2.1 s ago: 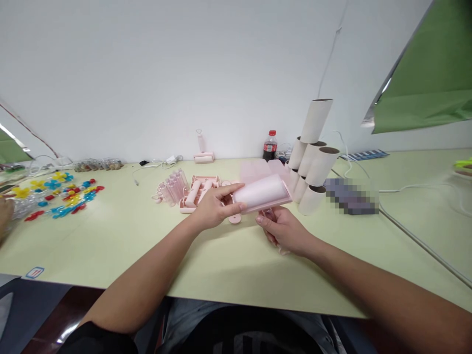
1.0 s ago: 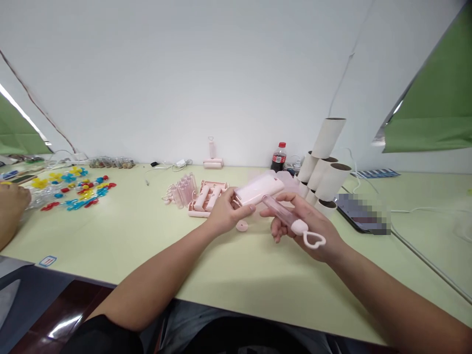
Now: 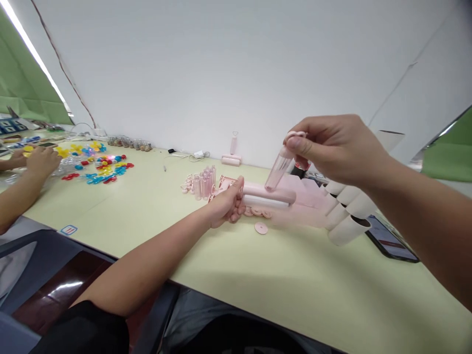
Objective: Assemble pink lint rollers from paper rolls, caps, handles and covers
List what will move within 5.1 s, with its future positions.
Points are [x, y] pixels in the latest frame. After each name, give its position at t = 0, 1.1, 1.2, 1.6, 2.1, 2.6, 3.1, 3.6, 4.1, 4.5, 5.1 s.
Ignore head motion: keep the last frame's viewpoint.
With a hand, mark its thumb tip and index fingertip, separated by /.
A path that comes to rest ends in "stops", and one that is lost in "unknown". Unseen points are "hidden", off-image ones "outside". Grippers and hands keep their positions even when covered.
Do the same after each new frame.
pink lint roller with heart handle and cover: [269, 192] [231, 161] stops
white paper roll: [386, 141] [386, 141] [386, 141] [386, 141] [386, 141] [386, 141] [386, 141] [384, 150] [411, 134] [373, 165] [289, 224]
left hand: [245, 177]/[252, 203] [272, 257]/[274, 250] [273, 260]/[274, 252] [274, 262]/[274, 253] [269, 256]/[271, 251] [263, 248]/[264, 247] [289, 244]/[288, 245] [276, 232]/[274, 236] [275, 232]/[273, 237] [263, 209]/[261, 215] [271, 222]/[269, 226]
right hand: [282, 139]/[287, 152] [235, 137]/[233, 140] [234, 136]/[232, 140] [233, 137]/[231, 140] [236, 136]/[235, 131] [289, 115]/[288, 108] [378, 149]/[393, 147] [354, 158]/[362, 159] [369, 145]/[377, 147] [326, 176]/[328, 175] [275, 230]/[277, 226]

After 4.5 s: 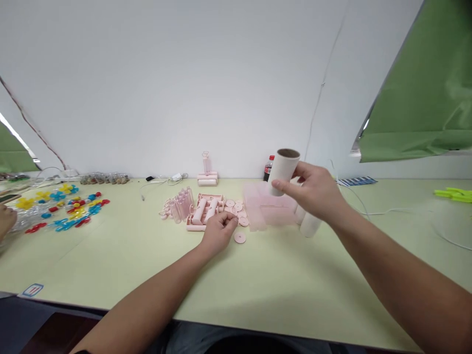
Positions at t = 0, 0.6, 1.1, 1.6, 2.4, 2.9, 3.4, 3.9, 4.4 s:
white paper roll: [282, 172] [256, 229] [257, 231] [256, 232] [256, 231] [265, 220] [270, 216] [284, 210] [276, 213]
pink roller frame: [211, 209] [211, 209] [211, 209] [214, 206] [212, 194] [247, 216] [249, 221] [261, 241] [266, 252]
left hand: [238, 219]/[238, 225] [247, 230]/[247, 234] [239, 225]/[240, 226] [212, 214]/[209, 212] [207, 203]/[205, 192] [249, 226]/[239, 210] [251, 233]/[245, 219] [251, 248]/[260, 246] [256, 253]/[259, 253]
right hand: [275, 181]/[278, 179] [253, 237]/[256, 232] [253, 240]/[254, 233] [252, 241]/[252, 233] [251, 241]/[253, 233] [260, 223]/[260, 211] [268, 214]/[267, 209] [280, 208]/[282, 199] [270, 214]/[274, 203]

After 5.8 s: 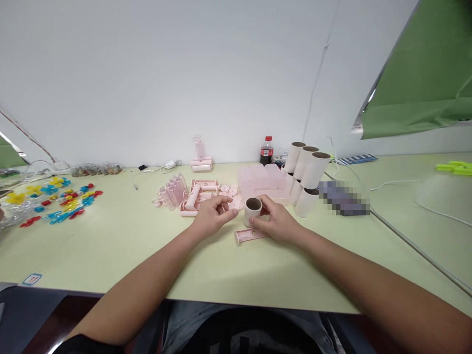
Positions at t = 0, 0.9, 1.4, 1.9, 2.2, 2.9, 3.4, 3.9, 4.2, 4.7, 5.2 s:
white paper roll: [252, 211] [252, 210] [252, 210] [252, 211] [253, 210] [253, 211] [252, 212] [257, 201] [260, 198] [264, 202] [262, 204]
round pink end cap: [235, 205] [239, 208] [239, 208] [240, 209] [240, 208] [240, 208] [241, 206] [253, 193] [260, 189] [273, 187] [272, 188]
left hand: [237, 211]/[233, 204] [241, 216]/[239, 204] [241, 216]/[240, 204] [241, 217]/[240, 204] [241, 216]/[240, 204] [242, 217]/[240, 203] [243, 219]/[243, 199] [230, 217]/[224, 211] [229, 215]/[229, 213] [231, 209]/[230, 214] [232, 201]/[239, 199]
right hand: [251, 219]/[250, 208] [251, 219]/[242, 201] [250, 220]/[242, 201] [250, 220]/[242, 201] [250, 220]/[242, 201] [251, 220]/[243, 201] [251, 218]/[244, 197] [257, 210]/[253, 188] [259, 207]/[261, 187] [264, 201]/[273, 188] [262, 203]/[267, 185]

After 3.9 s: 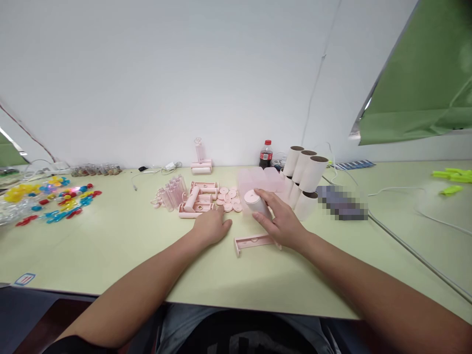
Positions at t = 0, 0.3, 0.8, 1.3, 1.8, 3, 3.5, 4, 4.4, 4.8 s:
white paper roll: [256, 204] [259, 201] [263, 204] [260, 206] [259, 203] [248, 205] [248, 210] [252, 209] [253, 207] [258, 210]
round pink end cap: [251, 196] [258, 192] [272, 190] [270, 191] hidden hidden hidden hidden hidden hidden
round pink end cap: hidden hidden [225, 206] [232, 207] [233, 206] [230, 198] [234, 200] [246, 196] [251, 201] [259, 208]
left hand: [228, 220]/[223, 214] [228, 217]/[228, 216] [230, 212]/[229, 217] [231, 203]/[238, 202] [232, 202]/[225, 212] [229, 200]/[225, 194] [236, 209]/[235, 198] [240, 221]/[242, 196] [241, 225]/[253, 207] [240, 224]/[252, 210]
right hand: [255, 213]/[252, 190] [258, 210]/[260, 190] [263, 204]/[272, 191] [260, 206]/[266, 188] [263, 202]/[273, 193] [252, 215]/[249, 204] [249, 225]/[245, 211] [250, 219]/[248, 206] [251, 215]/[248, 204] [256, 210]/[252, 203]

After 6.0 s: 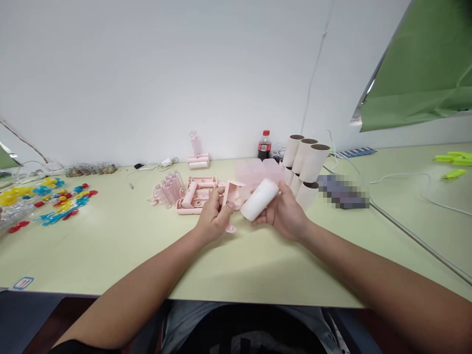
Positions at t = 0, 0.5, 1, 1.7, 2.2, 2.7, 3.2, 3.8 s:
white paper roll: [260, 200] [250, 211] [247, 215] [249, 217] [250, 219] [252, 235] [249, 237] [245, 241]
pink roller frame: [229, 202] [235, 205] [237, 206] [239, 205] [239, 206] [242, 226] [245, 227] [243, 231]
left hand: [233, 203]/[233, 194] [234, 200]/[237, 194] [237, 202]/[239, 197] [238, 207]/[239, 196] [239, 208]/[241, 199] [250, 239]/[251, 214] [247, 241]/[255, 210] [250, 240]/[251, 222]
right hand: [278, 180]/[251, 192] [261, 191]/[233, 211] [258, 193]/[230, 215] [257, 195]/[230, 213] [259, 199]/[236, 210] [259, 233]/[237, 231] [257, 225]/[235, 234] [256, 222]/[233, 236]

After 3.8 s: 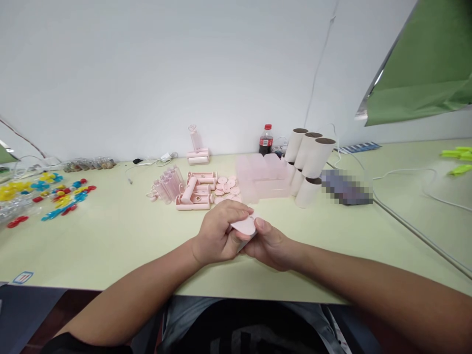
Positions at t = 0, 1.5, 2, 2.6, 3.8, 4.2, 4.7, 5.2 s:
white paper roll: [245, 238] [243, 235] [241, 236] [240, 236] [260, 204] [257, 205] [258, 201] [253, 205]
pink roller frame: [243, 227] [240, 220] [241, 221] [242, 223] [252, 208] [250, 209] [248, 204] [246, 210]
left hand: [250, 237]/[251, 218] [245, 230]/[249, 214] [242, 230]/[250, 216] [241, 229]/[250, 219] [247, 215]/[239, 182] [248, 216]/[239, 182] [245, 213]/[239, 190] [241, 213]/[245, 211]
right hand: [257, 218]/[233, 232] [251, 219]/[225, 222] [249, 224]/[224, 218] [246, 227]/[222, 221] [254, 193]/[247, 206] [250, 200]/[247, 198] [249, 204]/[252, 191] [247, 209]/[248, 198]

